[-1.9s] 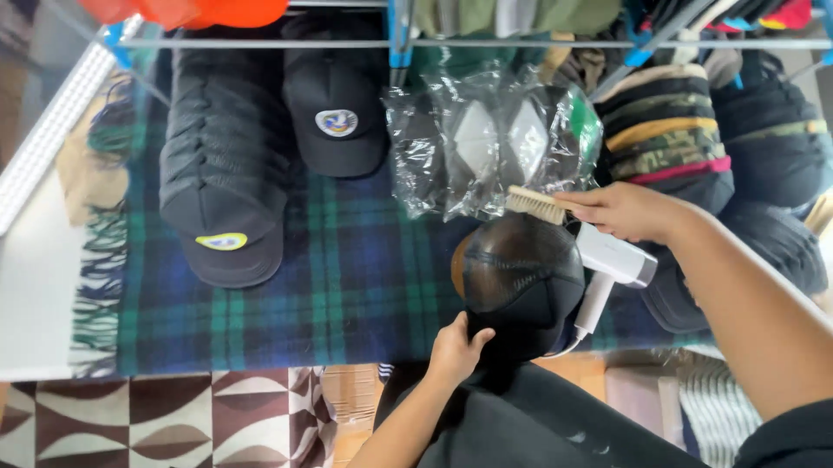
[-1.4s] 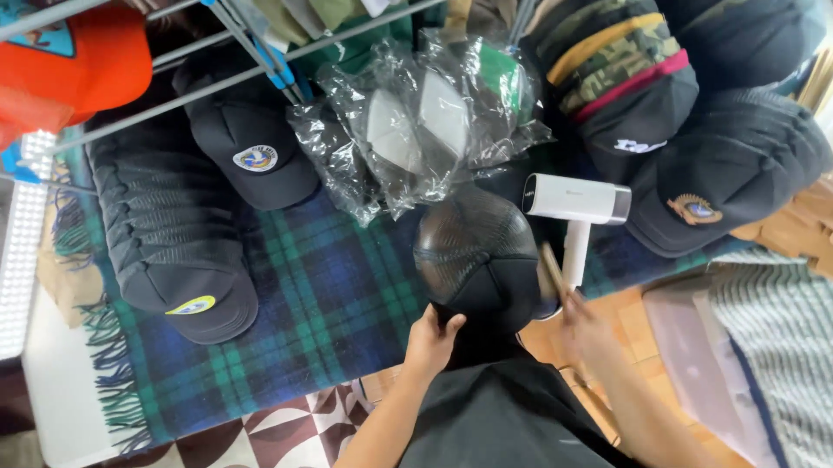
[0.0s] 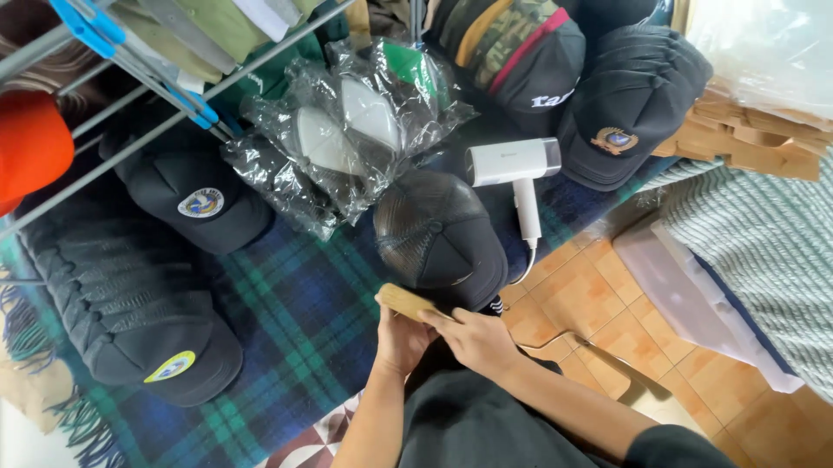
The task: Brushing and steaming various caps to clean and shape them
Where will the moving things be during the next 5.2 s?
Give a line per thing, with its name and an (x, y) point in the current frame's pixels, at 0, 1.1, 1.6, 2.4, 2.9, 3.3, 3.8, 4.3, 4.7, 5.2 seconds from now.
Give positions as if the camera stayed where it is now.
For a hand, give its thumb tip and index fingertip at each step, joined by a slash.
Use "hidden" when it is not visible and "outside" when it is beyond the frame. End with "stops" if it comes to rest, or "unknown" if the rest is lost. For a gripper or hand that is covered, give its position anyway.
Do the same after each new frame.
wooden bristle brush: (419, 308) (573, 203) (578, 200) (559, 191) (546, 184) stops
white handheld steamer: (517, 174) (517, 174) (516, 158) (514, 166) (442, 143) (398, 141) (442, 111) (471, 129) (497, 155) (495, 162)
left hand: (377, 295)/(429, 294) (557, 254)/(544, 246) (547, 188)/(518, 192) (521, 236)/(497, 222) (475, 236)/(393, 222) (470, 241)/(384, 225) (466, 242)/(381, 224) (474, 236)/(378, 221) (475, 236)/(381, 220) (472, 235)/(384, 217)
right hand: (451, 330)/(430, 314) (581, 220)/(572, 210) (588, 214)/(575, 204) (546, 193)/(530, 192) (486, 163)/(461, 131) (433, 137)/(411, 109) (470, 108)/(459, 107) (501, 122)/(489, 135) (527, 156)/(509, 164) (535, 184)/(531, 184)

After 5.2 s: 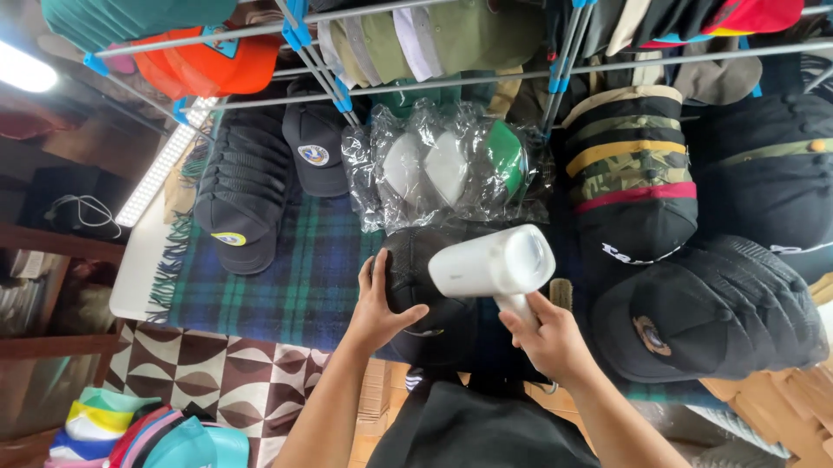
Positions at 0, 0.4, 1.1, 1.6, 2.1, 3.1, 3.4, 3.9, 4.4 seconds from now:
black mesh-back cap: (427, 292) (426, 294) (424, 293) (412, 282) (425, 291) (444, 288) (433, 288) (429, 291) (425, 290)
white handheld steamer: (498, 270) (506, 274) (497, 353) (424, 339) (364, 362) (480, 381) (528, 333) (527, 330) (533, 311)
left hand: (427, 308)/(384, 248) (428, 310)/(380, 248) (398, 307)/(385, 253) (356, 288)/(377, 261) (338, 295)/(365, 281) (394, 321)/(398, 316) (405, 332)/(404, 326) (424, 342)/(424, 337) (423, 342)/(417, 327)
right hand: (508, 311)/(512, 309) (506, 314)/(521, 297) (484, 380)/(480, 377) (411, 384)/(440, 369) (372, 402)/(385, 373) (468, 411)/(477, 406) (509, 361)/(508, 357) (521, 359)/(508, 355) (531, 339)/(514, 341)

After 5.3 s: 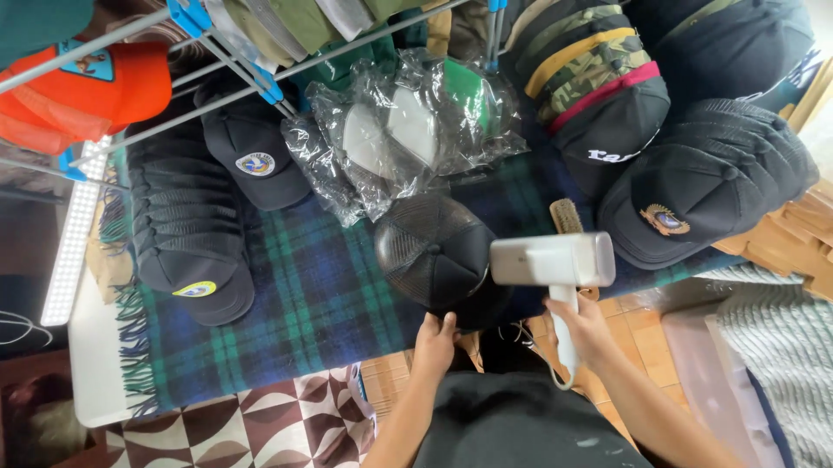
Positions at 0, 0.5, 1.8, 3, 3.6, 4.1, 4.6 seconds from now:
white handheld steamer: (554, 270) (547, 281) (358, 319) (289, 240) (355, 200) (424, 172) (533, 169)
left hand: (450, 315)/(440, 304) (449, 315)/(443, 302) (418, 316)/(424, 305) (423, 316)/(430, 302) (425, 312)/(420, 299) (414, 309)/(410, 301) (410, 303)/(407, 294)
right hand: (546, 297)/(547, 306) (538, 310)/(539, 320) (394, 344)/(403, 307) (313, 226)/(333, 209) (391, 183)/(396, 181) (468, 168)/(458, 152) (557, 192)/(544, 198)

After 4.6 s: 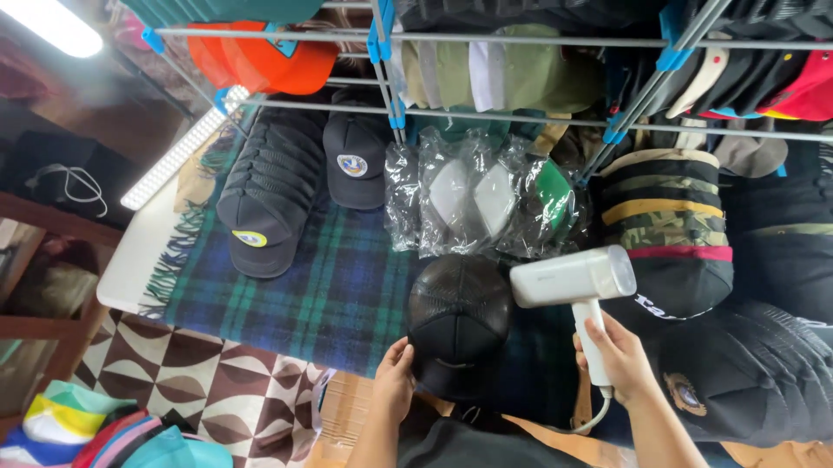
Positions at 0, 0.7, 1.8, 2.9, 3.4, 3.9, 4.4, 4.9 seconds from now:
black mesh-back cap: (458, 325) (459, 327) (460, 325) (460, 336) (459, 356) (459, 322) stops
wooden bristle brush: (582, 398) (582, 398) (588, 377) (456, 251) (378, 330) (460, 241) (515, 273) (523, 295)
white handheld steamer: (575, 287) (552, 305) stops
left hand: (410, 345)/(411, 336) (404, 340)/(405, 324) (399, 365)/(399, 362) (419, 366)/(414, 356) (418, 373)/(415, 369) (419, 367)/(417, 368) (423, 370)/(423, 365) (426, 357)/(428, 341)
right hand: (588, 318)/(574, 316) (544, 338)/(561, 333) (576, 424)/(593, 406) (484, 269)/(461, 255) (407, 304)/(409, 302) (477, 256)/(471, 246) (531, 305)/(532, 284) (528, 337)/(535, 318)

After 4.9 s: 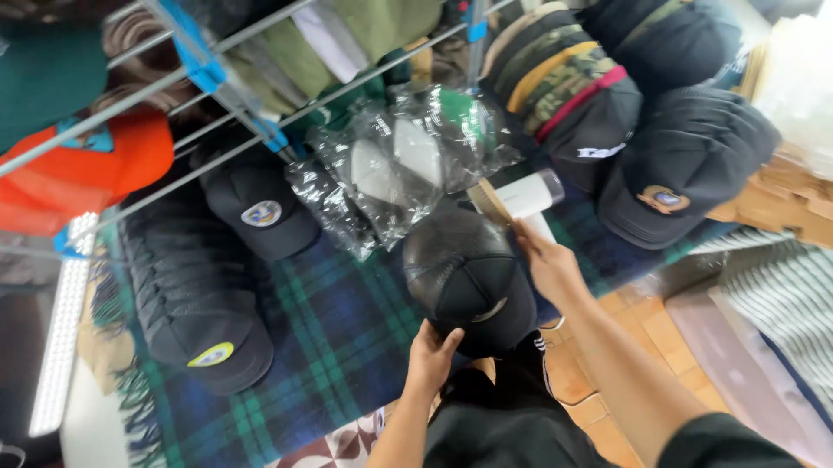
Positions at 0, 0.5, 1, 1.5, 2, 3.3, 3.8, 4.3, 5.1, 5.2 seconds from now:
wooden bristle brush: (501, 212) (530, 263) (462, 348) (528, 357) (552, 264) (528, 327) (489, 268) (405, 214) (522, 222) (544, 269)
left hand: (461, 326)/(450, 313) (450, 326)/(445, 314) (416, 323)/(459, 328) (452, 330)/(456, 328) (455, 332)/(460, 327) (471, 336)/(471, 340) (469, 331)/(471, 333) (469, 332)/(469, 332) (448, 331)/(440, 350) (448, 329)/(444, 344)
right hand: (529, 244)/(522, 224) (535, 303)/(541, 273) (488, 372)/(473, 353) (544, 395)/(537, 378) (549, 305)/(545, 275) (527, 368)/(532, 329) (527, 281)/(506, 265) (450, 234)/(435, 250) (546, 251)/(532, 235) (570, 292)/(559, 274)

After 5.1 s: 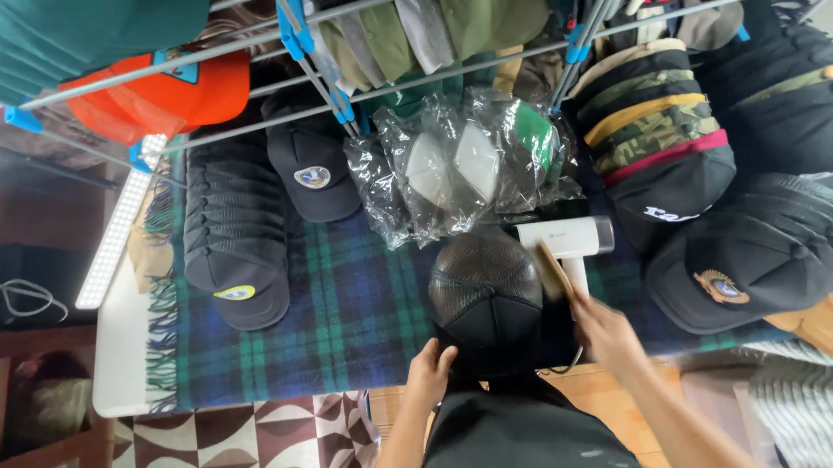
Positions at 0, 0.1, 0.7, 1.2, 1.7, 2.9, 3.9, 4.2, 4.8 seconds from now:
black mesh-back cap: (485, 299) (485, 299) (486, 302) (489, 305) (488, 308) (540, 320) (515, 351) (526, 368) (514, 396)
wooden bristle brush: (560, 278) (566, 328) (548, 367) (517, 399) (623, 318) stops
left hand: (453, 347)/(439, 362) (453, 346)/(444, 358) (455, 348)/(451, 359) (437, 340)/(451, 344) (432, 315)/(422, 288) (490, 366)/(485, 366) (448, 357)/(451, 342) (476, 397)/(481, 367) (442, 413)/(467, 365)
right hand: (575, 307)/(566, 285) (585, 354)/(580, 331) (543, 405)/(550, 373) (541, 435)/(535, 416) (618, 326)/(624, 314) (547, 255)/(542, 257) (559, 280)/(553, 280) (592, 306)/(542, 306) (590, 304)/(572, 340)

